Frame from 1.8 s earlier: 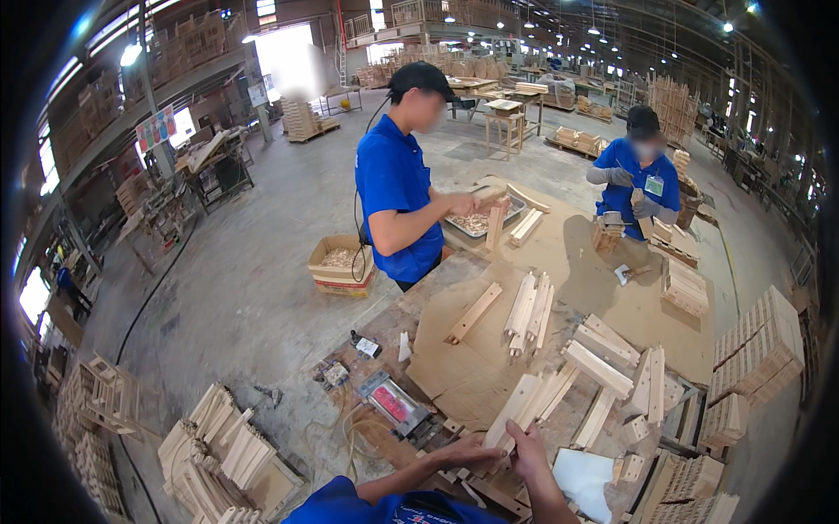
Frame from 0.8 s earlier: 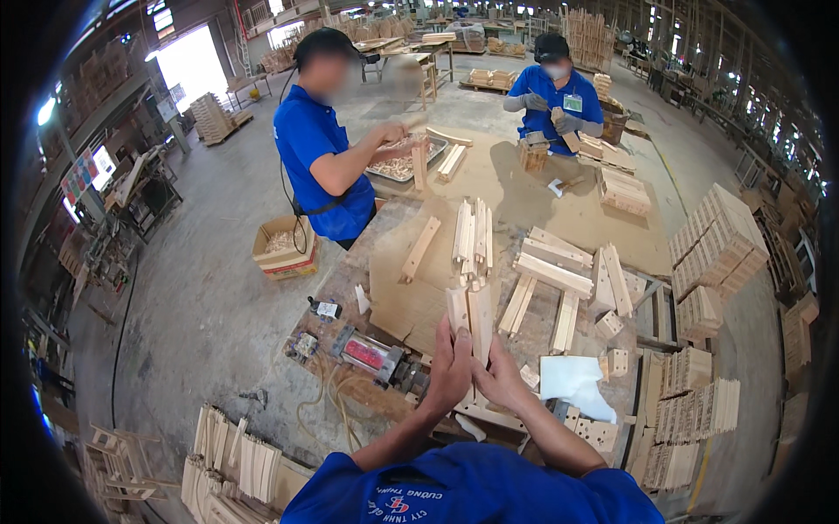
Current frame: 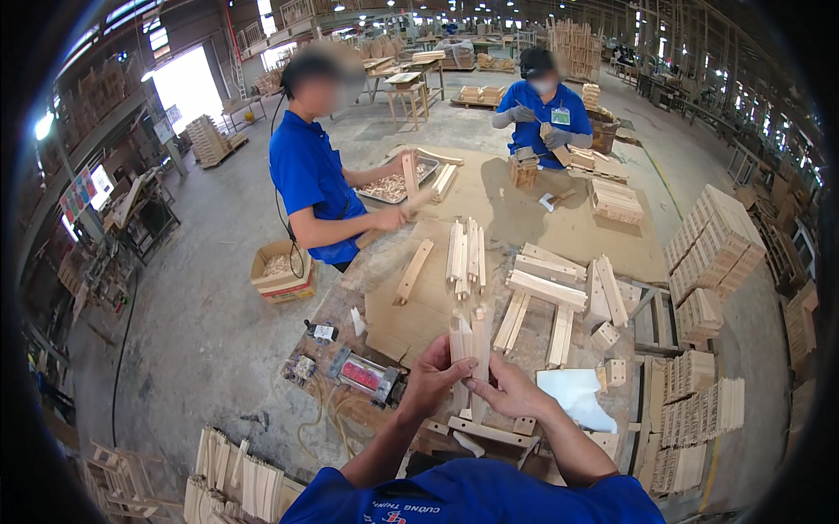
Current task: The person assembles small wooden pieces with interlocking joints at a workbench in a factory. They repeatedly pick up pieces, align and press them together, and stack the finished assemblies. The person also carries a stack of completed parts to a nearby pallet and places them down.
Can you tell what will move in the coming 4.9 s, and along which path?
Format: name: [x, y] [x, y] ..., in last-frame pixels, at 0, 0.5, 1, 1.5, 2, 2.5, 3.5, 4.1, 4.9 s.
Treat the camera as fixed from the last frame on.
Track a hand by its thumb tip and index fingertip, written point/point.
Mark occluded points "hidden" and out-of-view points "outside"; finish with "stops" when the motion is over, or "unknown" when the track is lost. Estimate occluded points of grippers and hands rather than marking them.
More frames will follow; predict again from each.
bundle of doweled wooden slats: [471, 348] [472, 366] [458, 359] [470, 379] [474, 409] [486, 417] [488, 422] [496, 420] [495, 419]
left hand: [474, 363]/[472, 337] [477, 368]/[477, 348] [466, 362]/[458, 350] [472, 388]/[465, 380] [340, 398]/[339, 396] [303, 398]/[302, 399] [289, 371]/[282, 369] [296, 370]/[288, 368] [297, 369]/[291, 370]
right hand: [469, 384]/[472, 355] [474, 394]/[469, 363] [469, 400]/[477, 361] [491, 408]/[495, 376] [486, 426]/[484, 404] [490, 433]/[494, 405] [478, 444]/[488, 401] [484, 441]/[494, 398] [485, 443]/[493, 400]

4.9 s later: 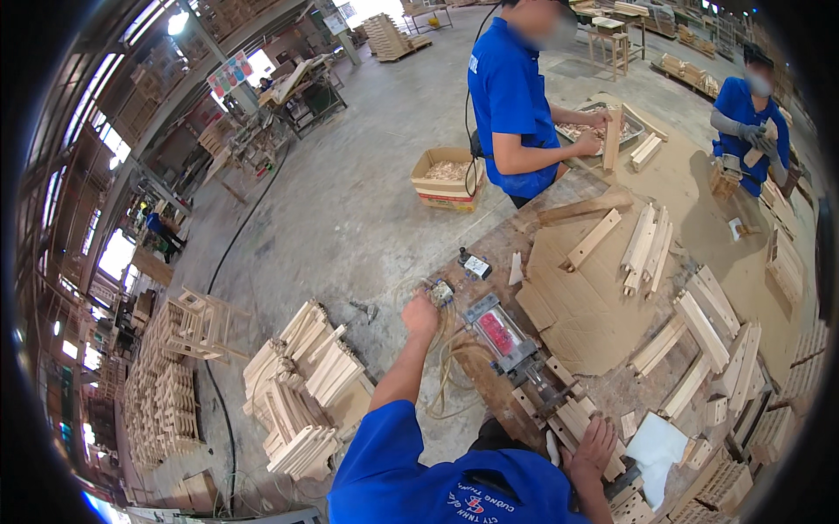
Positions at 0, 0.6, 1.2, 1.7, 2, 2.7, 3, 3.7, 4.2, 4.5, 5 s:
bundle of doweled wooden slats: [587, 435] [584, 430] [620, 401] [614, 391] [613, 393] [584, 373] [579, 385] [585, 412] [594, 405] [600, 406] [571, 355]
small white wiping cloth: [552, 448] [552, 448] [552, 448] [552, 448] [552, 448] [548, 442] [561, 444] [617, 428] [628, 430] [618, 435] [656, 436]
left hand: [431, 293]/[424, 291] [422, 288]/[418, 285] [513, 326]/[501, 308] [622, 409]/[616, 395] [620, 409]/[619, 390] [597, 387]/[602, 367] [591, 401]/[596, 385] [594, 438]/[603, 419] [597, 435]/[613, 406] [598, 425]/[604, 398] [560, 295]/[574, 307]
right hand: [563, 450]/[599, 416] [581, 456]/[605, 432] [612, 435]/[636, 412] [608, 424]/[638, 402] [606, 423]/[638, 403] [544, 454]/[554, 446] [568, 445]/[569, 438] [632, 432]/[633, 421] [642, 439]/[644, 427] [626, 443]/[628, 430] [662, 436]/[664, 428]

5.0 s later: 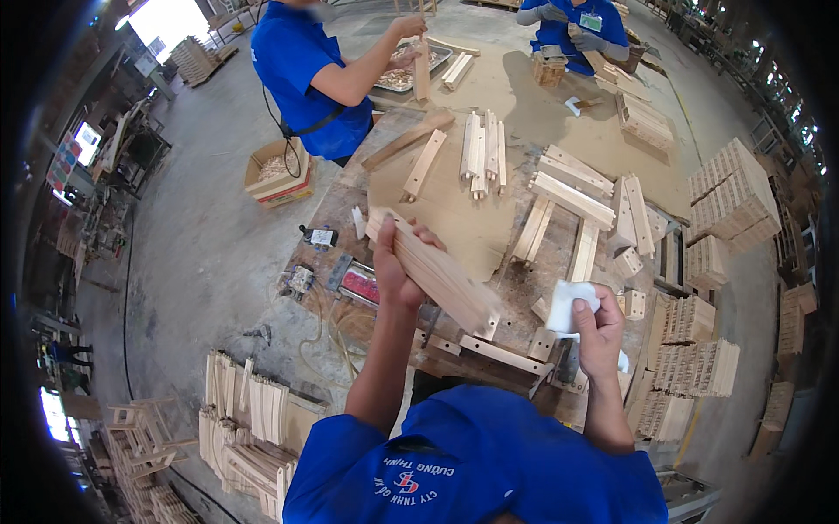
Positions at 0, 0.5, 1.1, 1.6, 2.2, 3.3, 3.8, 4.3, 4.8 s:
bundle of doweled wooden slats: [437, 272] [446, 253] [447, 258] [450, 257] [465, 271] [560, 212] [564, 219] stops
small white wiping cloth: [572, 307] [548, 311] [526, 327] [524, 324] [514, 371] stops
left hand: [395, 221]/[415, 227] [401, 216]/[421, 221] [404, 205]/[426, 212] [408, 205]/[432, 207] [455, 233]/[455, 238] [515, 228]/[507, 224] [525, 200]/[522, 193] stops
right hand: [575, 303]/[574, 295] [552, 309]/[552, 298] [530, 326]/[532, 316] [529, 326]/[529, 315] [510, 345]/[522, 310] [578, 238]/[580, 216] [584, 248]/[604, 242] [587, 246]/[603, 236] [588, 245]/[607, 235]

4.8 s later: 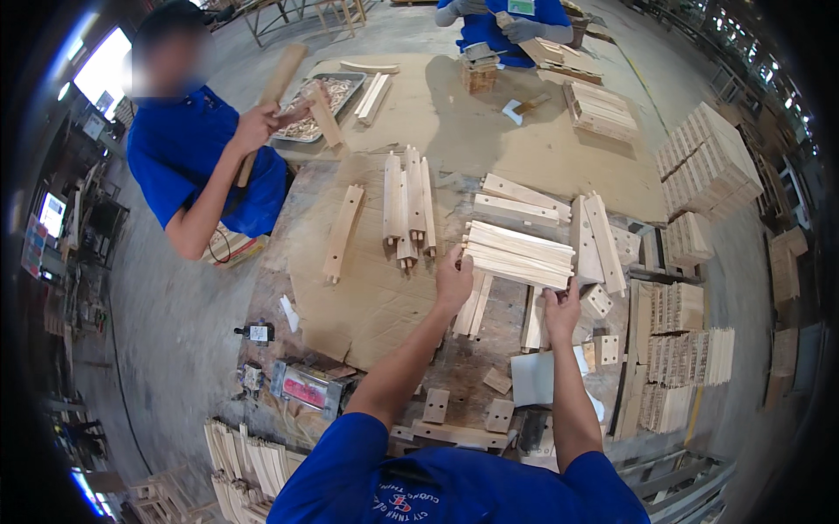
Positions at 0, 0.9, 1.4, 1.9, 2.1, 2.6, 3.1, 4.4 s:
bundle of doweled wooden slats: [397, 210] [392, 201] [405, 324] [414, 374] [427, 385] [432, 379] [431, 391] [449, 408]
left hand: [467, 256]/[463, 242] [409, 247]/[375, 215] [412, 369]/[398, 348] [386, 357]/[403, 345] [405, 355]/[428, 345] [423, 376]/[439, 364] [434, 390]/[432, 362] [407, 420]/[406, 405]
right hand: [547, 289]/[568, 272] [545, 355]/[559, 339] [426, 353]/[428, 343] [411, 408]/[415, 373] [430, 397]/[430, 367] [449, 376]/[436, 371] [455, 382]/[440, 386] [484, 422]/[472, 394]

